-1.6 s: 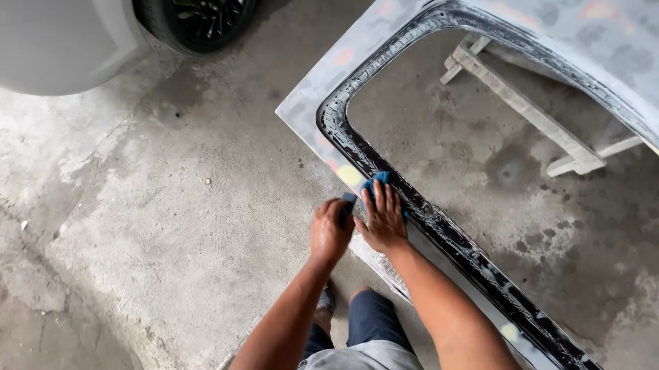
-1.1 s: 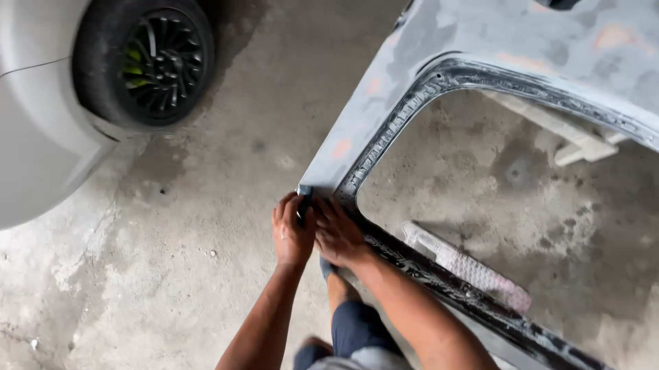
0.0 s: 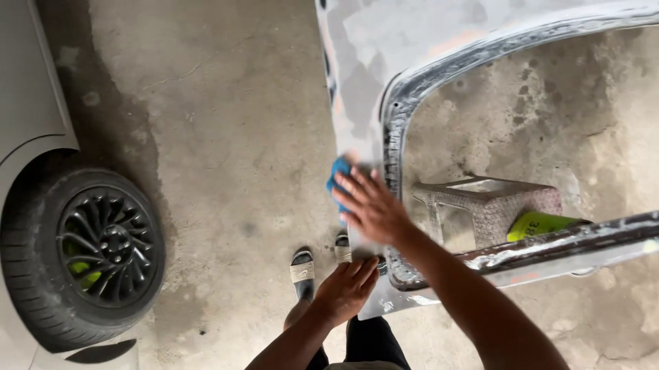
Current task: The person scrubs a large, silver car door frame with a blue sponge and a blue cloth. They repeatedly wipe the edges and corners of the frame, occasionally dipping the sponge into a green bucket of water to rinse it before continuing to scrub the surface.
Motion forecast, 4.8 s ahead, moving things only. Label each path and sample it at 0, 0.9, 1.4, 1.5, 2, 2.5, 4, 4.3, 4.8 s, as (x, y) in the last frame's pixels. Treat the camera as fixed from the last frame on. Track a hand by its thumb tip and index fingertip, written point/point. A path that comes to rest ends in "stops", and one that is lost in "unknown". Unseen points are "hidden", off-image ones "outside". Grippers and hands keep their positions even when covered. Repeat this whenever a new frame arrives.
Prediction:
blue cloth: (342, 182) (344, 174) (405, 240) (403, 250) (377, 263) (362, 255) (331, 192) stops
dark rectangular sanding sponge: (378, 266) (377, 229) (377, 209) (383, 229) (374, 233) (372, 238) (426, 220) (371, 223) (409, 216)
left hand: (365, 288)/(374, 267) (346, 268)/(358, 244) (364, 234)/(375, 211) (368, 252)/(382, 231) (365, 258)/(372, 233) (361, 258)/(358, 229) (340, 203)/(328, 188) stops
right hand: (341, 216)/(334, 188) (349, 195)/(339, 178) (420, 231)/(418, 223) (423, 238)/(417, 239) (379, 248)/(386, 240) (367, 236)/(377, 236) (420, 227)/(427, 220) (373, 233)/(372, 233) (396, 227)/(393, 225)

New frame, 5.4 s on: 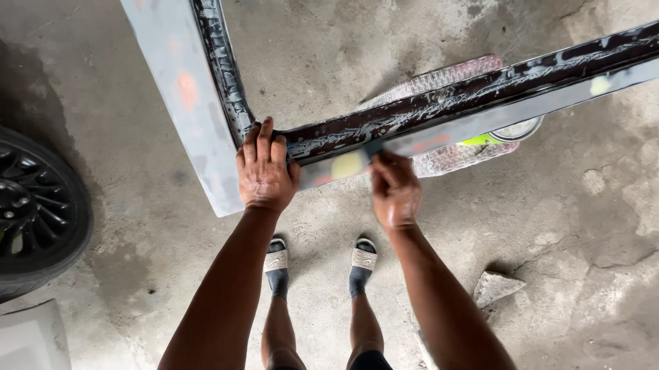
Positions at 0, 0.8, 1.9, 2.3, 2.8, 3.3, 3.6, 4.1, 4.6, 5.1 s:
dark rectangular sanding sponge: (375, 153) (332, 173) (328, 167) (347, 153) (313, 176) (353, 149) (356, 150) (316, 165) (354, 141) (305, 174)
left hand: (293, 164)/(281, 136) (292, 162)/(281, 132) (293, 156)/(278, 132) (291, 158)/(275, 130) (292, 165)/(277, 128) (288, 160)/(276, 132) (296, 159)/(285, 130) (290, 155)/(281, 128) (288, 155)/(280, 128) (291, 152)/(282, 123)
right hand: (360, 172)/(360, 167) (350, 179)/(346, 178) (341, 193)/(336, 170) (344, 182)/(331, 166) (335, 188)/(326, 168) (347, 180)/(342, 159) (350, 176)/(343, 159) (340, 176)/(329, 158) (359, 166)/(346, 146) (324, 194)/(313, 176)

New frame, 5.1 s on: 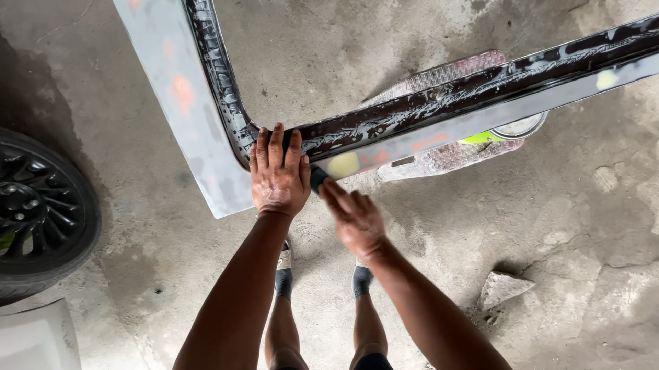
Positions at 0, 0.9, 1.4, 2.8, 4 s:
dark rectangular sanding sponge: (319, 180) (335, 179) (354, 163) (390, 152) (362, 150)
right hand: (338, 199)/(327, 182) (354, 197)/(342, 181) (369, 187)/(366, 162) (381, 175)/(381, 155) (367, 176)/(360, 153)

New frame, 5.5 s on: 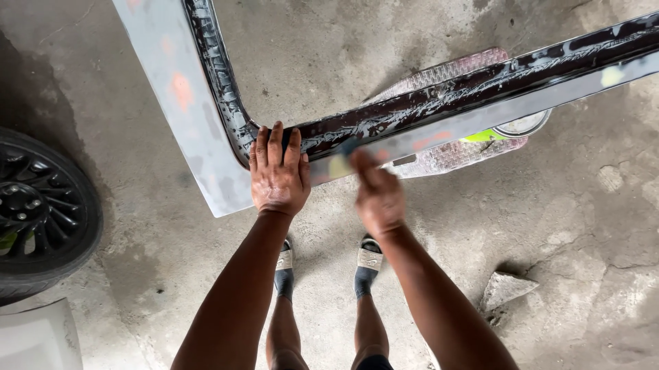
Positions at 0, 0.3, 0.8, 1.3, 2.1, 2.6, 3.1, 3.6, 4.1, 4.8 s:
blue cloth: (286, 141) (288, 142) (284, 143) (284, 152) (268, 172) (242, 178) (235, 172) (232, 168) (235, 179) (230, 177)
dark rectangular sanding sponge: (352, 152) (326, 170) (346, 159) (364, 148) (421, 146) (316, 173) (345, 161) (337, 165) (293, 184) (336, 168)
left hand: (303, 156)/(295, 128) (303, 156)/(295, 128) (302, 157)/(291, 125) (301, 169)/(284, 144) (276, 193)/(278, 180) (252, 182)/(242, 165) (256, 186)/(240, 161) (262, 194)/(246, 162) (248, 187)/(228, 158) (245, 193)/(222, 163)
right hand: (353, 177)/(340, 164) (343, 192)/(324, 179) (369, 176)/(354, 152) (380, 168)/(366, 151) (411, 159)/(421, 141) (323, 195)/(320, 176) (342, 178)/(345, 160) (332, 189)/(329, 169) (289, 203)/(284, 185) (336, 181)/(331, 168)

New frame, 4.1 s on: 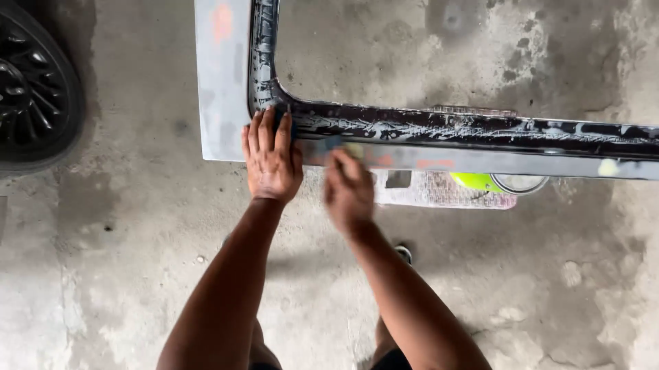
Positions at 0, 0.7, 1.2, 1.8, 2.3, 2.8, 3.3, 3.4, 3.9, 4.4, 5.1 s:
dark rectangular sanding sponge: (336, 148) (383, 141) (322, 152) (330, 154) (336, 153) (333, 148) (325, 145) (364, 146) (356, 137) (331, 143) (398, 150)
right hand: (326, 165)/(327, 147) (378, 155)/(380, 139) (337, 171)/(332, 155) (347, 173)/(321, 157) (330, 180)/(323, 151) (324, 178)/(325, 143) (309, 180)/(308, 144) (348, 178)/(350, 144) (339, 172)/(340, 136) (316, 183)/(319, 143) (372, 187)/(380, 149)

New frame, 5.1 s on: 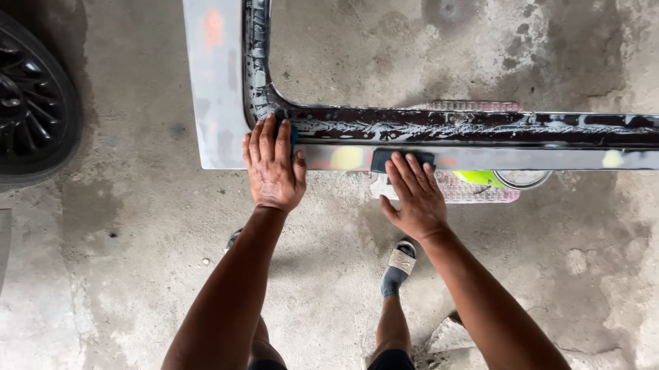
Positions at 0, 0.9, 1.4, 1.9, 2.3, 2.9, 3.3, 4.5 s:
dark rectangular sanding sponge: (403, 161) (355, 157) (338, 146) (325, 161) (387, 164) (386, 171) (333, 166) (340, 166)
right hand: (376, 197)/(385, 160) (338, 192)/(341, 155) (323, 188)/(325, 147) (308, 203)/(305, 162) (366, 204)/(370, 166) (371, 208)/(371, 176) (321, 203)/(314, 170) (330, 200)/(323, 168)

